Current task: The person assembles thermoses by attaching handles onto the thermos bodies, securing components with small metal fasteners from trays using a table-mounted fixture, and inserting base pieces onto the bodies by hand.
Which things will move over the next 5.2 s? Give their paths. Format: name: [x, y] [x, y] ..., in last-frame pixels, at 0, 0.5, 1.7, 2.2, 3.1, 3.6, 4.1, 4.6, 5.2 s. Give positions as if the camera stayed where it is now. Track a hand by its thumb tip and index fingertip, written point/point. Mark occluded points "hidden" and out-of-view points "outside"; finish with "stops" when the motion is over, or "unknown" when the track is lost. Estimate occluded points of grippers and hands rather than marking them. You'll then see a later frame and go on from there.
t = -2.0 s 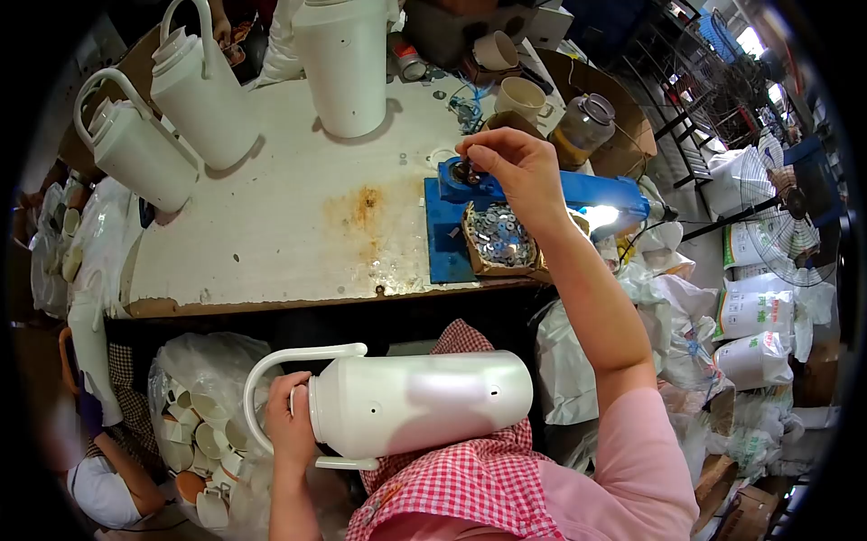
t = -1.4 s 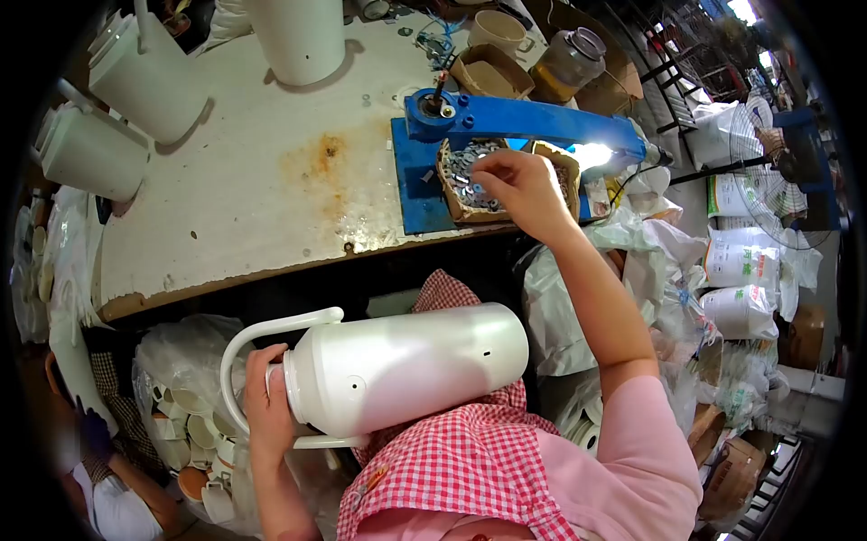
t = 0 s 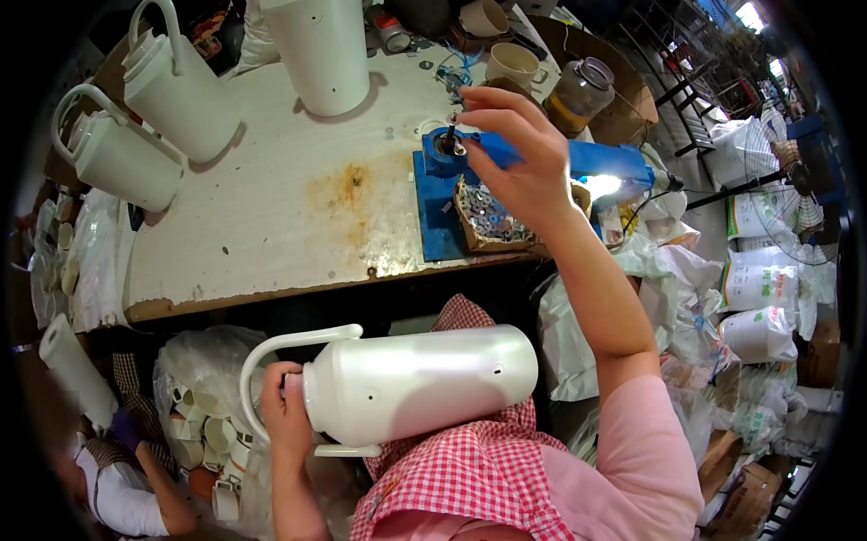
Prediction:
white thermos body: [413, 384] [284, 265] [505, 152] [536, 171] [523, 159] [528, 161] [513, 167] [509, 173] [484, 191]
orange handle: hidden hidden hidden hidden [653, 315] [641, 322] [559, 356] [589, 215] [541, 160]
left hand: [289, 379]/[296, 373] [145, 342]/[161, 322] [358, 131]/[369, 149] [471, 123]/[458, 93] [458, 112]/[447, 91] [465, 118]/[455, 96] [481, 142]/[453, 105] [481, 153]/[452, 105] [468, 150]/[440, 110]
right hand: [476, 134]/[479, 128] [401, 233]/[390, 196] [613, 169]/[613, 155] [662, 248]/[646, 255] [645, 315]/[655, 302] [649, 340]/[651, 322] [543, 383]/[545, 350] [579, 242]/[567, 206] [463, 83]/[493, 111]

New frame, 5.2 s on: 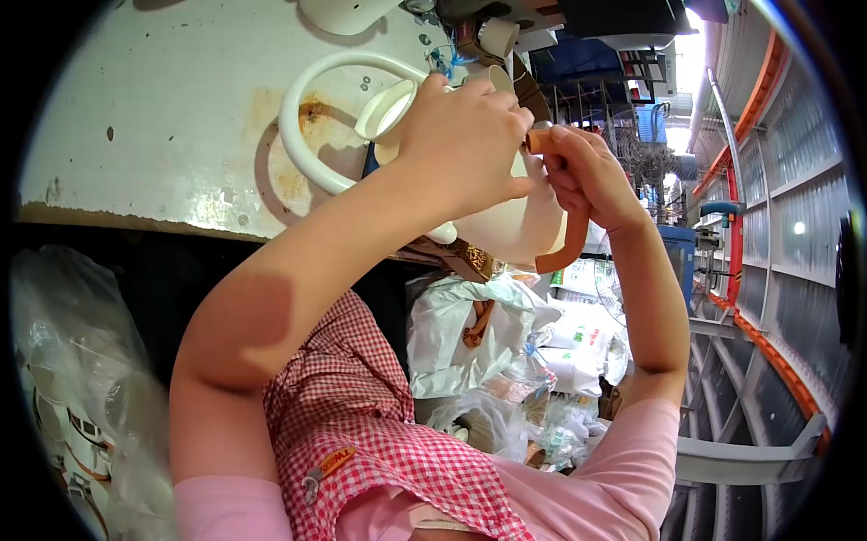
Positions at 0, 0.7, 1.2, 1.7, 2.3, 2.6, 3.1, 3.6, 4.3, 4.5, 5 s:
white thermos body: [508, 216] [528, 204] [533, 199] [536, 213] [543, 219] [475, 170] [301, 193] [297, 206] [289, 205] [293, 210] [298, 206]
orange handle: [574, 223] [564, 148] [558, 146] [582, 182] [595, 155] [553, 51] [260, 40] [236, 80] [228, 81] [234, 85] [234, 95]
small brass rivet: hidden hidden hidden hidden hidden hidden [518, 229] [525, 147] stops
left hand: [516, 177]/[512, 126] [515, 177]/[524, 122] [511, 174]/[528, 122] [515, 179]/[538, 131] [591, 153]/[572, 127] [559, 40]/[517, 27] [158, 77]/[138, 73] [148, 132]/[123, 123] [132, 135]/[116, 119] [138, 141]/[121, 125] [151, 158]/[123, 141]
right hand: [555, 127]/[557, 163] [534, 137]/[540, 150] [529, 141]/[540, 156] [643, 180]/[635, 174] [582, 245]/[568, 231] [508, 246]/[505, 244] [518, 235]/[520, 230] [533, 145]/[525, 137] [489, 205]/[488, 203] [469, 206]/[473, 203] [444, 208]/[442, 203]

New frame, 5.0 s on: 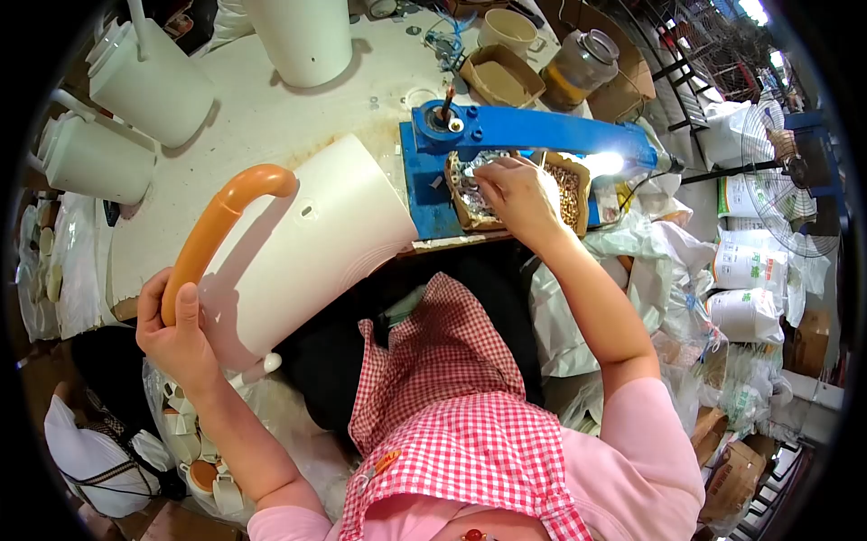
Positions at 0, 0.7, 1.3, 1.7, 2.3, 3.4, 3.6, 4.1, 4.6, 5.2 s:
white thermos body: [301, 250] [301, 248] [302, 247] [300, 245] [398, 132] [379, 152] [376, 146] [365, 153] [365, 148] [333, 153]
orange handle: [217, 216] [209, 217] [204, 217] [203, 210] [359, 43] [433, 42] [448, 57] [454, 71] [456, 72] [428, 74]
right hand: [481, 181]/[481, 176] [473, 94]/[469, 81] [466, 99]/[457, 87] [479, 111]/[477, 97] [525, 126]/[501, 107] [507, 111]/[477, 105] [505, 112]/[476, 107] [503, 111]/[478, 108] [503, 111]/[484, 112] [505, 130]/[498, 130]

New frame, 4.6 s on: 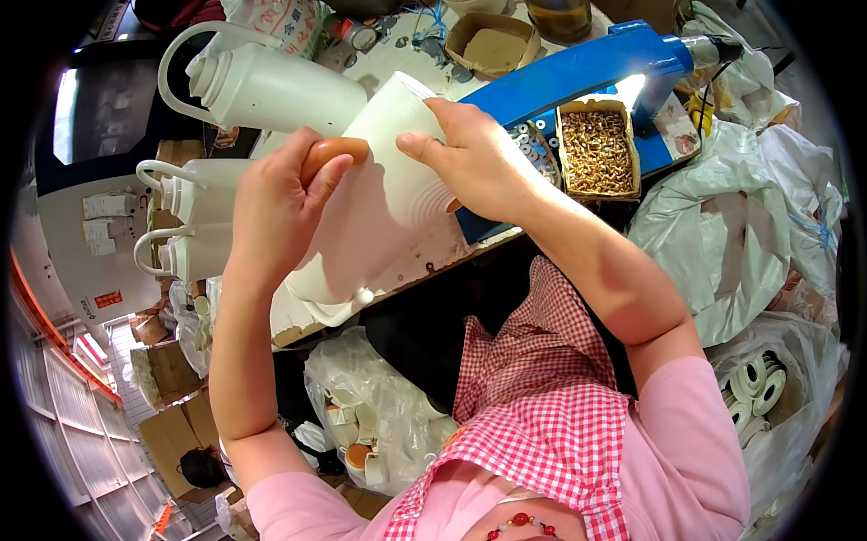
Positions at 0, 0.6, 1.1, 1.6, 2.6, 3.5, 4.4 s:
white thermos body: [373, 196] [339, 202] [341, 300] [464, 315] [548, 335] [520, 367] [235, 307]
orange handle: [329, 151] [299, 158] [260, 320] [448, 319] [494, 418] [464, 435] [241, 309]
white round thermos base: hidden hidden hidden hidden [669, 256] [653, 267] [293, 295]
left hand: [349, 159]/[324, 161] [341, 161]/[332, 158] [312, 336]/[314, 318] [512, 385]/[514, 364] [466, 450]/[454, 434] [434, 468]/[410, 447] [222, 180]/[197, 167]
right hand: [403, 138]/[417, 131] [410, 158]/[429, 146] [767, 351]/[772, 355] [738, 382]/[750, 371] [602, 411]/[613, 345] [602, 225]/[559, 241] [568, 249]/[552, 263]

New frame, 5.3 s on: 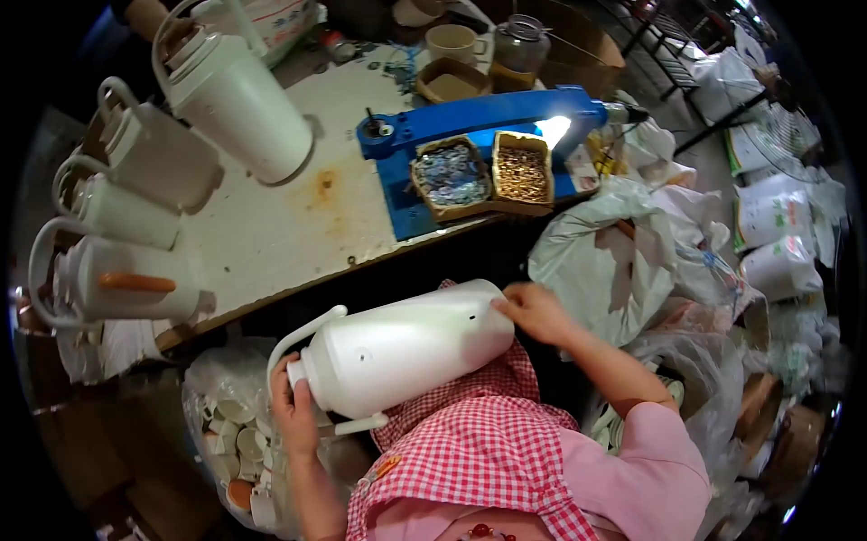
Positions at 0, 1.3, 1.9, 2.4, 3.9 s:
white thermos body: [404, 352] [410, 342] [411, 344] [410, 344] [327, 345]
small metal washer: hidden hidden hidden [433, 174] [360, 104]
left hand: [290, 385]/[292, 376] [294, 352]/[297, 338] [295, 353]/[298, 338] [293, 352]/[297, 338] [210, 413]/[215, 395]
right hand: [493, 300]/[496, 301] [372, 102]/[368, 101] [398, 126]/[395, 120] [440, 177]/[438, 172] [387, 189]/[386, 185]

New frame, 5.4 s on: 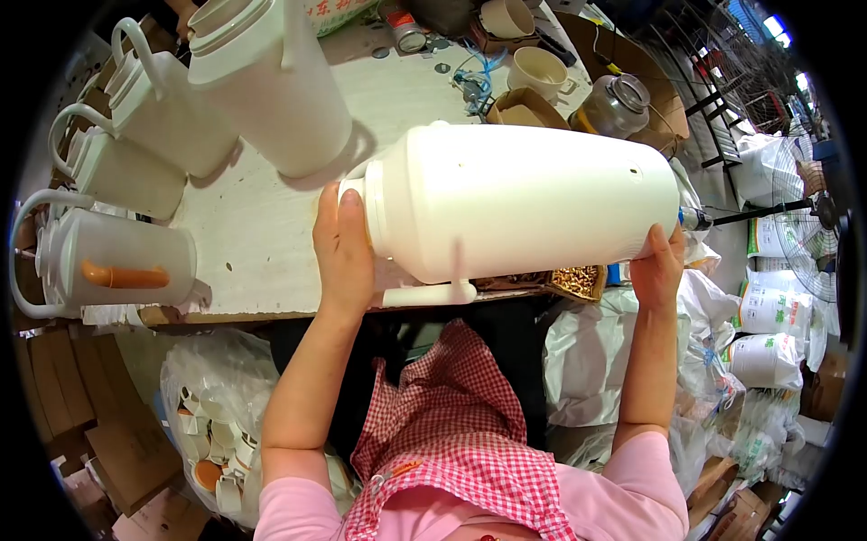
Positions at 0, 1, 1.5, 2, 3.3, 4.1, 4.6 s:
white thermos body: [515, 200] [553, 199] [542, 185] [563, 216] [496, 257] [477, 250] [497, 242]
orange handle: hidden hidden [649, 352] [622, 373] [545, 242] [460, 159] [524, 144]
left hand: [346, 191]/[373, 190] [485, 170]/[464, 125] [475, 162]/[456, 124] [480, 199]/[470, 139] [471, 205]/[441, 159] [469, 205]/[436, 150] [471, 204]/[450, 141]
right hand: [657, 227]/[650, 197] [616, 300]/[616, 300] [637, 360]/[644, 355] [638, 339]/[629, 326] [433, 138]/[475, 136] [443, 137]/[477, 136] [575, 82]/[588, 93]

